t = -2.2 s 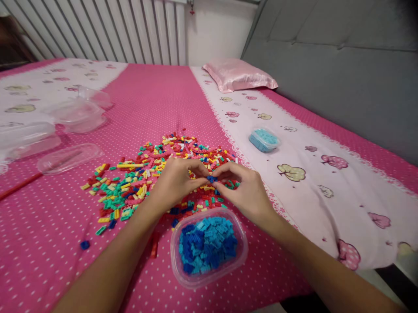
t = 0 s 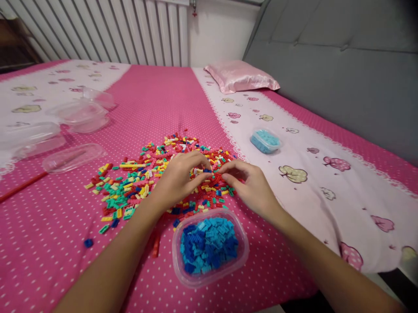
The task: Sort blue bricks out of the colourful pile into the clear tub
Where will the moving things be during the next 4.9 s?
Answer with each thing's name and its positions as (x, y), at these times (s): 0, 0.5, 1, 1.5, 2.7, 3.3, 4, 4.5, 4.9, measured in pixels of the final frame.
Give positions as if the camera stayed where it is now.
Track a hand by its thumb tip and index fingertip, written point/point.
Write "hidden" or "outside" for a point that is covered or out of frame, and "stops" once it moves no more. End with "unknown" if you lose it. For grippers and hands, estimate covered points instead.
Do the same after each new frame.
small clump of dark blue bricks: (208, 171) (202, 164) (207, 167) (214, 171) (216, 172) (218, 172) (204, 161) stops
left hand: (213, 175)/(210, 173) (210, 169)/(205, 161) (217, 173)/(210, 168) (217, 175)/(210, 167) (215, 178)/(218, 161) (218, 181)/(220, 168) (209, 167)/(208, 157) (210, 172)/(203, 161) (211, 169)/(209, 164)
right hand: (222, 175)/(217, 175) (205, 192)/(201, 195) (219, 171)/(220, 171) (214, 176)/(221, 173) (222, 176)/(221, 165) (222, 176)/(224, 163) (222, 189)/(218, 190) (224, 191)/(218, 197) (224, 188)/(217, 190)

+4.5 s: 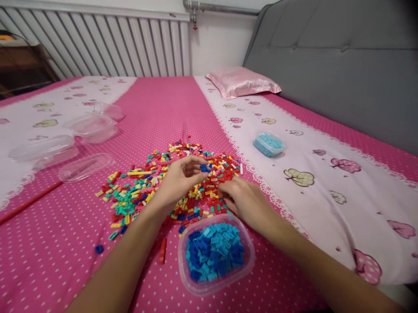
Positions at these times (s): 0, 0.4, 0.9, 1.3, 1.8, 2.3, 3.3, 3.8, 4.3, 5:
small clump of dark blue bricks: (204, 168) (204, 168) (212, 168) (213, 172) (220, 175) (219, 174) (220, 172) (220, 175) (220, 182) (216, 214)
left hand: (214, 178)/(207, 166) (214, 175)/(212, 169) (221, 172)/(219, 167) (221, 176)/(214, 170) (225, 182)/(221, 171) (222, 177)/(217, 168) (225, 180)/(220, 167) (227, 184)/(218, 173) (228, 189)/(222, 179) (223, 216)/(212, 186)
right hand: (229, 196)/(222, 202) (228, 193)/(222, 195) (226, 175)/(223, 175) (221, 178)/(220, 171) (223, 178)/(224, 174) (226, 175)/(223, 173) (226, 172)/(229, 173) (225, 177)/(229, 178) (222, 182)/(221, 176) (218, 205)/(216, 198)

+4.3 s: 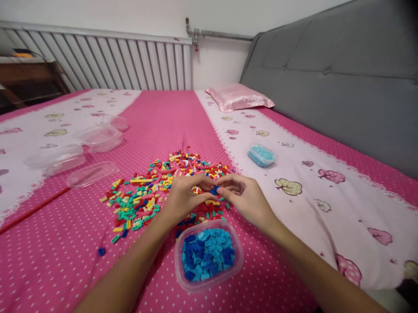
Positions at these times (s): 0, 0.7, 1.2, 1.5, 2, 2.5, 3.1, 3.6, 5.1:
clear tub of blue bricks: (208, 255) (208, 255) (208, 255) (208, 255) (208, 255) (208, 255) (206, 257) (212, 259) (158, 241)
small clump of dark blue bricks: (214, 190) (209, 217) (197, 229) (203, 240) (204, 245) (197, 254) hidden hidden hidden
left hand: (221, 196)/(216, 187) (216, 220)/(207, 193) (198, 234)/(193, 231) (201, 245)/(198, 246) (200, 249)/(200, 252) (203, 265)/(199, 247) outside outside/(206, 281) (167, 239)/(168, 230)
right hand: (216, 190)/(215, 185) (210, 209)/(210, 203) (196, 237)/(198, 224) (202, 254)/(206, 236) (204, 252)/(211, 244) (205, 257)/(201, 253) (216, 271)/(205, 266) (224, 295)/(209, 264) (164, 262)/(164, 218)

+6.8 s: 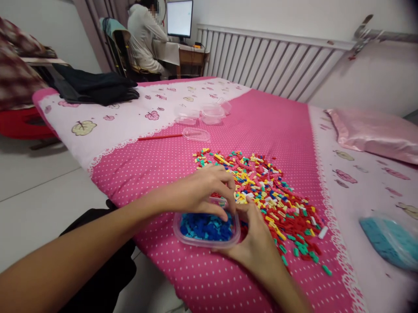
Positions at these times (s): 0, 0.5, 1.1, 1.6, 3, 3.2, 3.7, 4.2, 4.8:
clear tub of blue bricks: (206, 225) (204, 233) (186, 202) (186, 203) (189, 215) stops
left hand: (233, 220)/(234, 216) (222, 217)/(228, 213) (204, 190)/(204, 185) (207, 190)/(209, 187) (217, 196)/(217, 196) (218, 194)/(218, 195) (219, 195)/(220, 196) (222, 188)/(219, 192) (272, 271)/(268, 288)

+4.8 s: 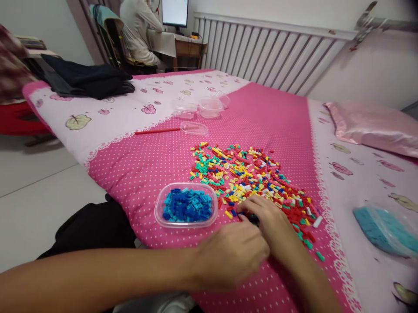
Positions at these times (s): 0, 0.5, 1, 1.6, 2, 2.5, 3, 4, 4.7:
curved strip of dark blue bricks: (253, 220) (258, 213) (256, 216) (256, 221) (256, 230) (257, 225) (262, 260) (255, 217) (256, 220)
left hand: (266, 257)/(262, 273) (256, 223)/(254, 220) (256, 225)/(253, 225) (256, 224)/(254, 225) (256, 233)/(252, 232) (260, 230)/(257, 230) (256, 270)/(255, 263) (259, 219)/(254, 229) (261, 224)/(255, 229)
right hand: (243, 214)/(238, 215) (255, 213)/(254, 214) (257, 215)/(253, 215) (255, 223)/(260, 221) (253, 233)/(263, 234) (254, 231)/(261, 225) (262, 217)/(261, 217) (257, 218)/(256, 216) (261, 219)/(255, 214)

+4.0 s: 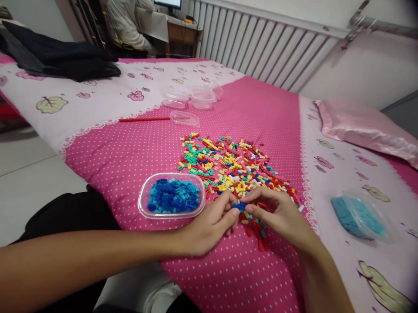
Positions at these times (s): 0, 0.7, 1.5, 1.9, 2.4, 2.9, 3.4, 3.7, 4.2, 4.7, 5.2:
curved strip of dark blue bricks: (239, 206) (241, 209) (238, 209) (238, 205) (238, 206) (247, 272) (247, 255) (243, 215) (240, 205) (236, 203) (236, 203)
tiny dark blue brick: hidden hidden hidden hidden hidden hidden hidden (237, 191) (246, 196) (243, 201) (242, 203)
left hand: (242, 208)/(237, 217) (244, 212)/(239, 217) (238, 209)/(233, 216) (239, 206)/(233, 216) (241, 209)/(237, 215) (241, 282)/(241, 277) (247, 264)/(245, 262) (248, 216)/(242, 225) (244, 205)/(238, 217) (240, 202)/(235, 215) (238, 200)/(232, 214)
right hand: (241, 206)/(241, 205) (245, 208)/(239, 203) (244, 213)/(239, 207) (242, 210)/(238, 204) (242, 208)/(238, 206) (237, 199)/(230, 199) (223, 202)/(221, 202) (236, 195)/(238, 194) (244, 198)/(244, 195) (241, 201)/(243, 201) (242, 201)/(239, 200)

